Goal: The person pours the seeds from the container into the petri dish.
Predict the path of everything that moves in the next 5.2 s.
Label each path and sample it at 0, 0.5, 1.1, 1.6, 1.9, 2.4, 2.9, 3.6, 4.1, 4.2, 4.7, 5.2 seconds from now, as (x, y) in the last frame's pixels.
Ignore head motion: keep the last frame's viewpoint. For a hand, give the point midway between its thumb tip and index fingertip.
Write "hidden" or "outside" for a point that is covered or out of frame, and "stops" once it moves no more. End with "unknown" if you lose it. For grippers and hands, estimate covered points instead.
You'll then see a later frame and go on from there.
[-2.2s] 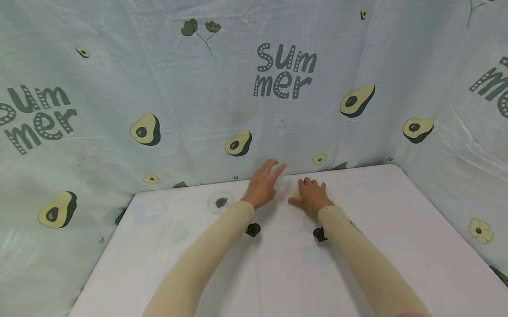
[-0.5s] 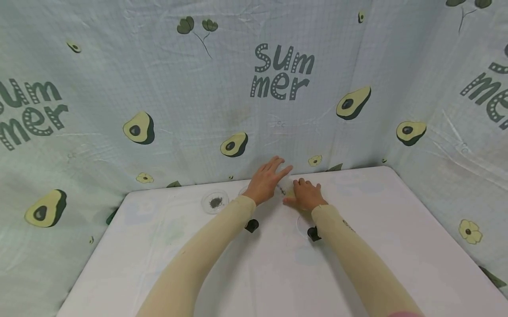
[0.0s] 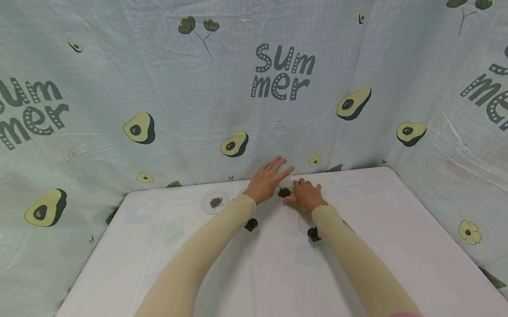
clear plastic seed container: (279, 178) (276, 177) (272, 176) (263, 176) (258, 178) (251, 179) (242, 181) (224, 182) (210, 183) (206, 184) (192, 188) (186, 191)
left hand: (281, 176) (278, 174) (272, 173) (263, 175) (257, 176) (248, 179) (238, 184) (218, 182) (202, 183) (198, 184) (182, 187) (176, 190)
right hand: (286, 192) (286, 191) (289, 188) (292, 191) (293, 193) (296, 199) (297, 204) (301, 211) (301, 218) (302, 219) (304, 223) (307, 227)

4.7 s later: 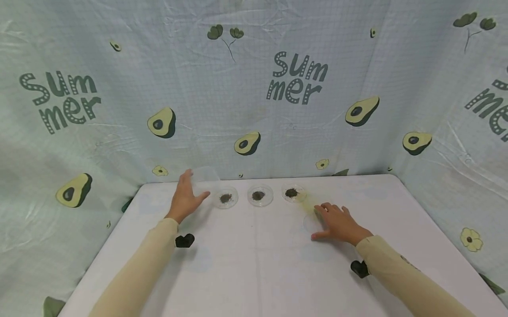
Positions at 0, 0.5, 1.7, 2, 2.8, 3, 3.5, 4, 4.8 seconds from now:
clear plastic seed container: (206, 182) (199, 185) (195, 190) stops
clear petri dish lid: (316, 224) (316, 224) (312, 222) (308, 219) (299, 206) (298, 203) (294, 196) (290, 193) (289, 190)
left hand: (197, 181) (191, 183) (185, 190) stops
right hand: (310, 222) (313, 226) (308, 221) (306, 219) (298, 205) (296, 203) (293, 197) (289, 194) (287, 191)

